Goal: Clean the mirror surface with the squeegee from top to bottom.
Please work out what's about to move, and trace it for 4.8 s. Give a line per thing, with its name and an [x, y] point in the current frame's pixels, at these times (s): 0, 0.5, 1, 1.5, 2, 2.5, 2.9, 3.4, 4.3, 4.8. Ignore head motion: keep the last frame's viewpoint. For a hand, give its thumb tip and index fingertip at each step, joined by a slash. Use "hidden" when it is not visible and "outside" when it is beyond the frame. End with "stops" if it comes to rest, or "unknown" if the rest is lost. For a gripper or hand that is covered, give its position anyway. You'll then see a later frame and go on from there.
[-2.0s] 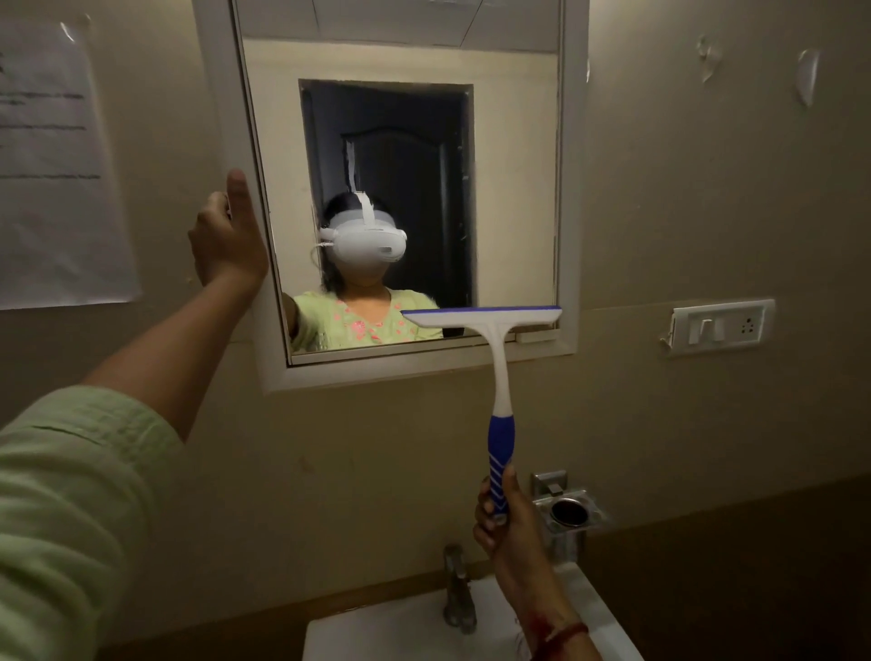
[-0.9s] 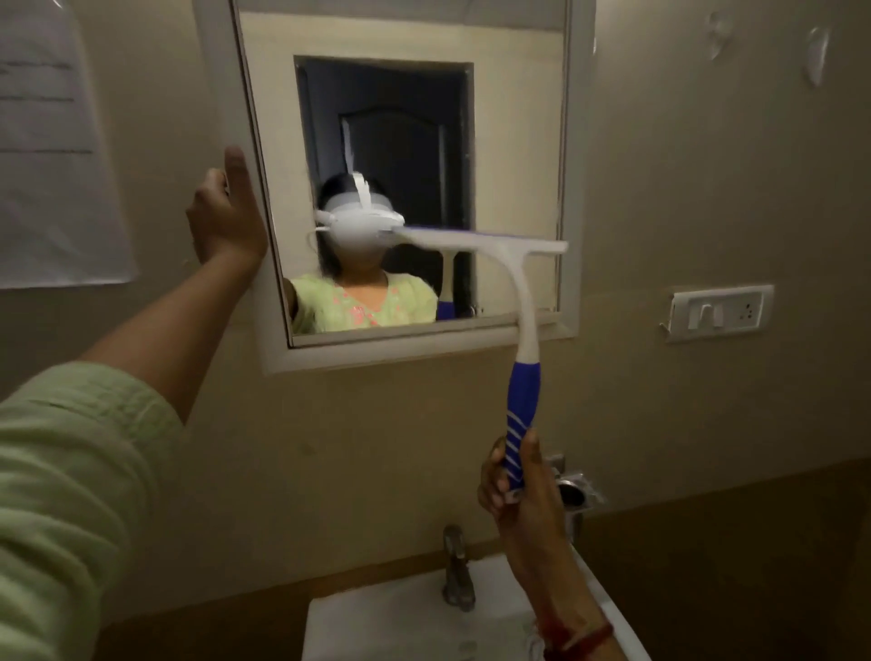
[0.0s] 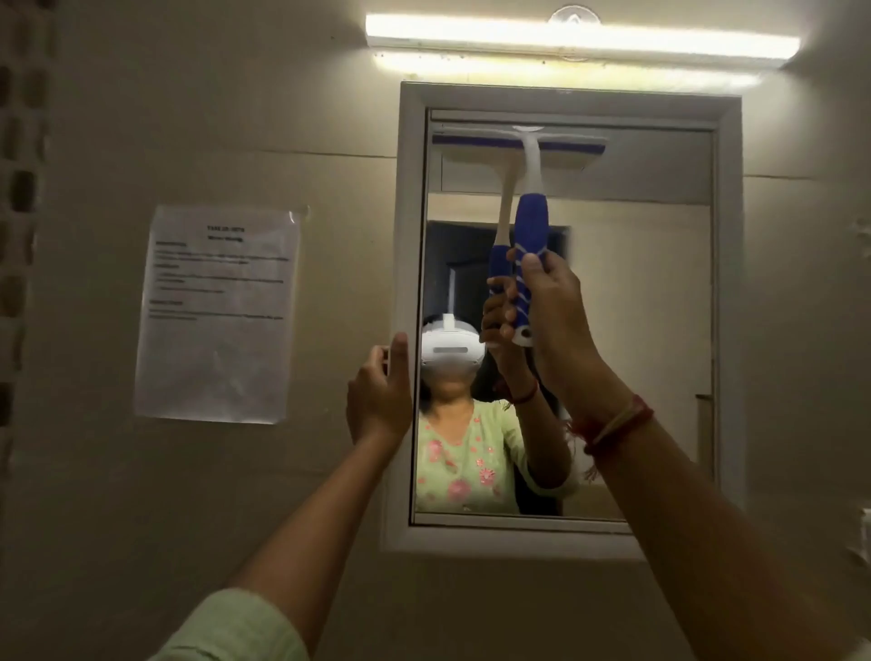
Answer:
blue and white squeegee: [532, 195] [522, 200] [530, 215] [518, 273] [519, 309] [518, 356] [517, 407] [517, 461] [513, 537] [511, 585]
right hand: [522, 253]/[507, 268] [513, 259]/[496, 283] [525, 276]/[495, 303] [508, 339]/[480, 355] [510, 379]/[479, 392] [512, 429]/[480, 436] [509, 483]/[478, 480] [507, 542]/[477, 556] [500, 621]/[469, 642] outside

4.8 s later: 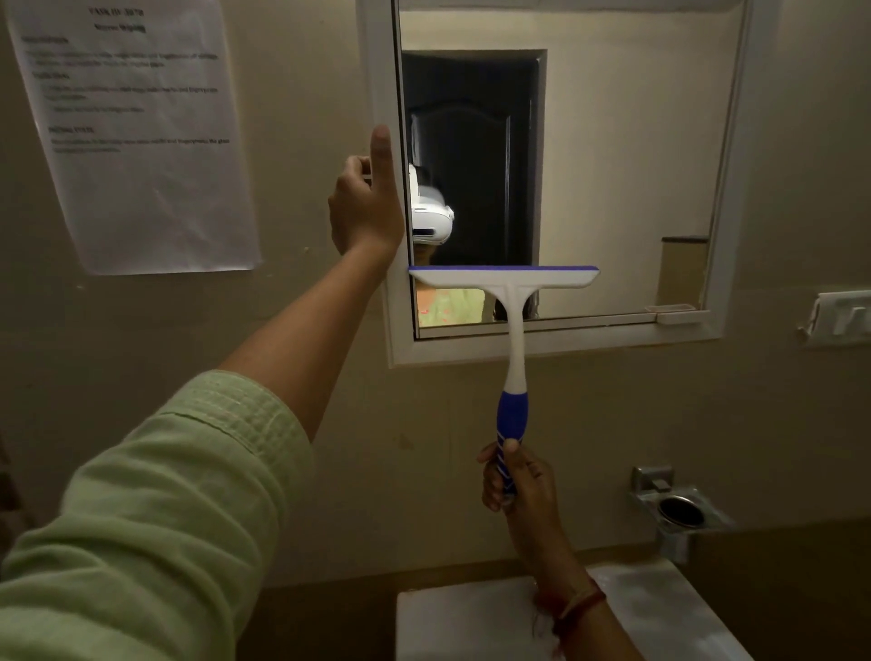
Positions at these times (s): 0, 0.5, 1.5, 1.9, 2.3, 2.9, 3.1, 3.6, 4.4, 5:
blue and white squeegee: [516, 377] [511, 410] [614, 148] outside outside outside outside outside [651, 59] [619, 178]
right hand: [504, 442]/[479, 463] [496, 474]/[475, 500] [605, 242]/[554, 284] outside/[603, 30] outside outside/[608, 32] [659, 4]/[611, 54] [654, 56]/[607, 106] [654, 135]/[613, 185] [619, 253]/[575, 293]

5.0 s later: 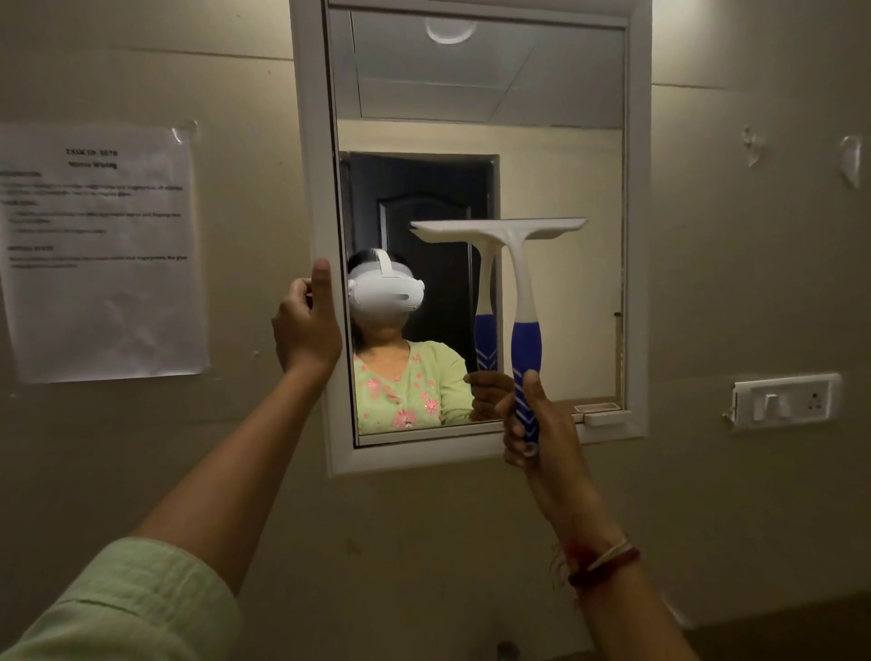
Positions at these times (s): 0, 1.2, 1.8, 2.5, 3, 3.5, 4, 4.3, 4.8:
blue and white squeegee: [525, 311] [530, 409] [532, 455] [539, 512] [561, 518] [616, 190] [605, 102] [598, 98] [601, 134]
right hand: [529, 376]/[497, 408] [533, 481]/[504, 517] [534, 526]/[513, 566] [538, 584]/[523, 635] [571, 599]/[555, 648] [622, 259]/[588, 300] [617, 160]/[588, 195] [609, 155]/[581, 193] [609, 188]/[594, 248]

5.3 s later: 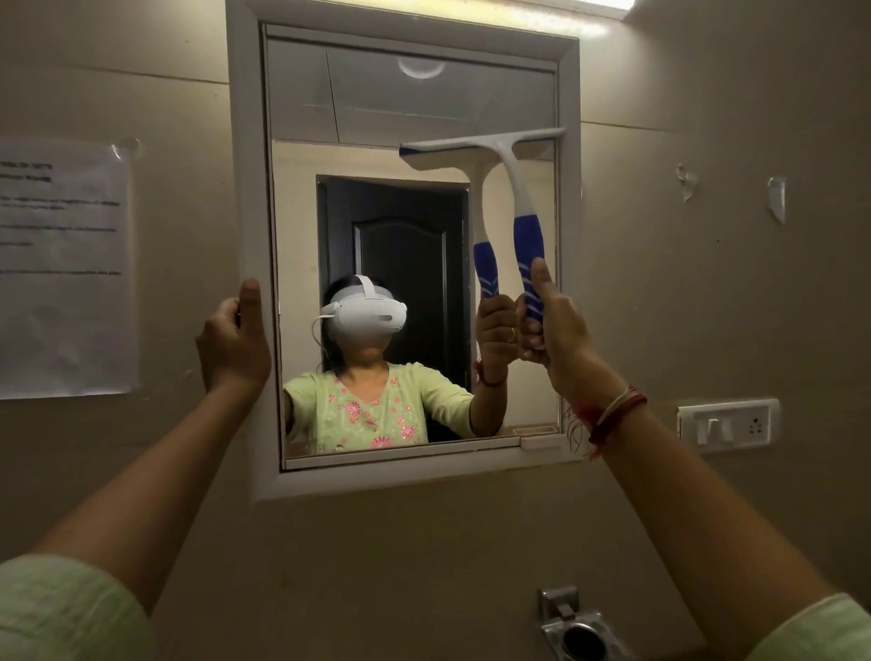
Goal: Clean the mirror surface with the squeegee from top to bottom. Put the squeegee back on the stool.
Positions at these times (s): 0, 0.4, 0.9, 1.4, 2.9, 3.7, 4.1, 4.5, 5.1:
blue and white squeegee: [524, 209] [523, 264] [522, 323] [521, 382] [515, 519] [513, 527] [476, 554] outside outside
left hand: [249, 282]/[255, 332] [248, 282]/[253, 332] [248, 282]/[250, 334] [248, 284]/[251, 333] [248, 280]/[252, 328] [248, 281]/[251, 328] [180, 394]/[207, 411] outside outside
right hand: [535, 256]/[517, 318] [535, 315]/[505, 355] [530, 380]/[509, 423] [528, 446]/[510, 492] [518, 593]/[499, 648] [520, 613]/[501, 660] [499, 648]/outside outside outside

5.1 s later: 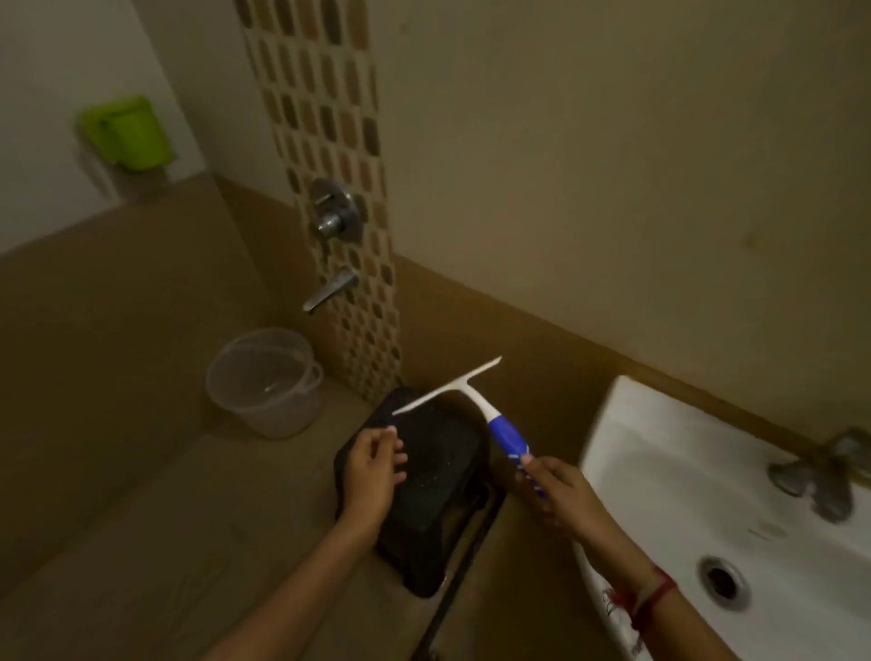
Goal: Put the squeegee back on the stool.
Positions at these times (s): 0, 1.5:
blue and white squeegee: [487, 410] [413, 447]
left hand: [388, 431]/[396, 439] [376, 473]/[376, 480]
right hand: [525, 454]/[516, 484] [416, 484]/[414, 488]

